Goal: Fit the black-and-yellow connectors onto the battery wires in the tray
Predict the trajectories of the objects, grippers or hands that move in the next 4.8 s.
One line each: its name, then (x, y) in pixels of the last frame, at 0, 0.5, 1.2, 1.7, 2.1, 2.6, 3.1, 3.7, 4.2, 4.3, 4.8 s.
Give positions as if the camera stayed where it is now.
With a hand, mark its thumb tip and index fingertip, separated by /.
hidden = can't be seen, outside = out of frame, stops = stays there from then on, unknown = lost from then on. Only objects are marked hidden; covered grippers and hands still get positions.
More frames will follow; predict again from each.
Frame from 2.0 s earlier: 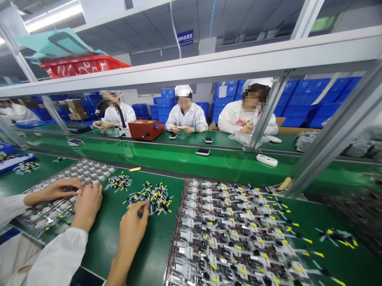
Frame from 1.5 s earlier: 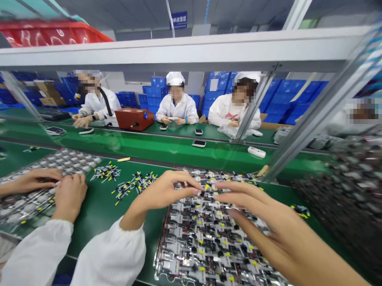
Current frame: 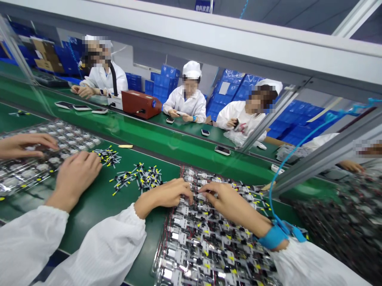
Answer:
black-and-yellow connector: (199, 191) (198, 192) (191, 195) (191, 197) (191, 197) (190, 199) (190, 196) hidden hidden hidden hidden
left hand: (175, 195)/(192, 208) (176, 196)/(191, 202) (190, 201)/(189, 198) (190, 206)/(186, 198) (190, 206)/(186, 198) (191, 206)/(187, 198) (191, 207)/(187, 199) (187, 200)/(188, 201) (153, 171)/(156, 172) (152, 172)/(154, 174) (161, 165)/(160, 168)
right hand: (206, 193)/(198, 194) (203, 194)/(198, 197) (195, 196)/(191, 199) (194, 198)/(191, 200) (193, 198)/(190, 200) (193, 199)/(190, 202) (194, 198)/(190, 198) (223, 187)/(222, 192) (226, 183)/(225, 189) (225, 182)/(224, 189) (210, 180)/(206, 181)

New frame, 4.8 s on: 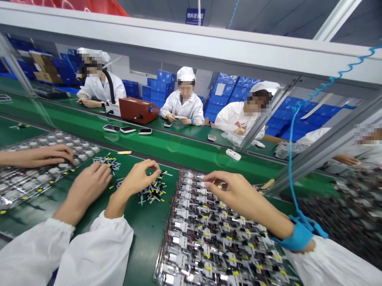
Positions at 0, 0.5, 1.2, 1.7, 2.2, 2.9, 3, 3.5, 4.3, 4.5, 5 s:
black-and-yellow connector: (163, 172) (159, 173) (192, 176) (204, 184) (194, 188) (191, 191) (192, 191) (191, 191) (190, 190) hidden hidden
left hand: (160, 170)/(159, 173) (162, 172)/(159, 178) (193, 172)/(187, 181) (179, 191)/(190, 197) (182, 193)/(189, 195) (189, 196)/(193, 192) (189, 196)/(192, 192) (190, 196)/(191, 193) (188, 197)/(191, 192) (188, 195)/(191, 193) (177, 183)/(182, 179)
right hand: (208, 182)/(204, 183) (207, 180)/(203, 183) (192, 184)/(191, 180) (205, 183)/(204, 188) (198, 189)/(193, 192) (196, 192)/(191, 194) (196, 191)/(191, 193) (195, 192)/(191, 195) (197, 193)/(193, 190) (209, 190)/(206, 188) (221, 186)/(217, 187)

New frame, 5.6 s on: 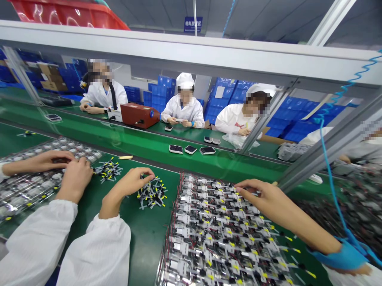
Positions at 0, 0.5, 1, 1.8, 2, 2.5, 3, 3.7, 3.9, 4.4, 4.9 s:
black-and-yellow connector: (153, 176) (192, 169) (204, 181) (195, 185) (191, 184) (192, 187) (192, 188) (192, 189) (192, 187) (192, 189) hidden
left hand: (155, 176)/(155, 180) (193, 169)/(190, 171) (184, 185)/(190, 189) (183, 188)/(190, 188) (188, 189)/(192, 187) (189, 192)/(192, 189) (190, 192)/(193, 190) (190, 193)/(191, 189) (190, 193)/(191, 190) (191, 192)/(191, 191) (152, 177)/(157, 174)
right hand: (238, 188)/(235, 190) (195, 181)/(195, 174) (207, 181)/(204, 184) (198, 188)/(194, 188) (195, 186)/(191, 187) (195, 188)/(191, 191) (196, 189)/(192, 191) (195, 190)/(191, 193) (194, 190)/(191, 193) (195, 190)/(191, 192) (225, 187)/(221, 184)

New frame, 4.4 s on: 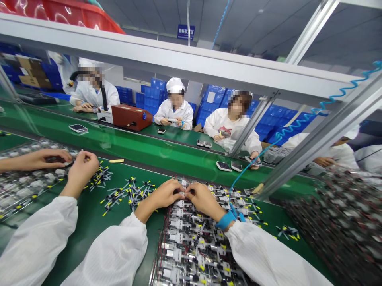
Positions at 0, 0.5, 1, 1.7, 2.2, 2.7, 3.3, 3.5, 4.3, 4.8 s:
black-and-yellow connector: hidden hidden (157, 170) (189, 184) (196, 180) (185, 183) (187, 184) stops
left hand: (184, 196)/(184, 195) (144, 181)/(149, 178) (156, 173)/(160, 173) (187, 182)/(186, 178) (180, 189)/(184, 190) (177, 188)/(183, 188) (173, 190)/(185, 191) (175, 189)/(185, 189) (175, 189)/(186, 191) (178, 191)/(186, 190)
right hand: (187, 194)/(184, 196) (216, 190)/(212, 187) (223, 188)/(218, 185) (189, 185)/(190, 185) (199, 182)/(197, 184) (183, 181)/(184, 183) (187, 183)/(187, 186) stops

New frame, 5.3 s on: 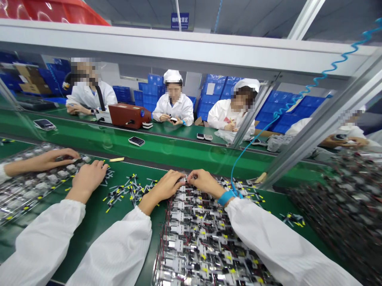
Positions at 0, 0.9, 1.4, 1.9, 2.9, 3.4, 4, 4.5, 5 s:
right hand: (185, 179)/(188, 180) (185, 180)/(187, 182) (188, 180)/(186, 183) (209, 176)/(206, 180) (194, 171)/(191, 173) (195, 173)/(193, 175) (190, 174)/(189, 176) stops

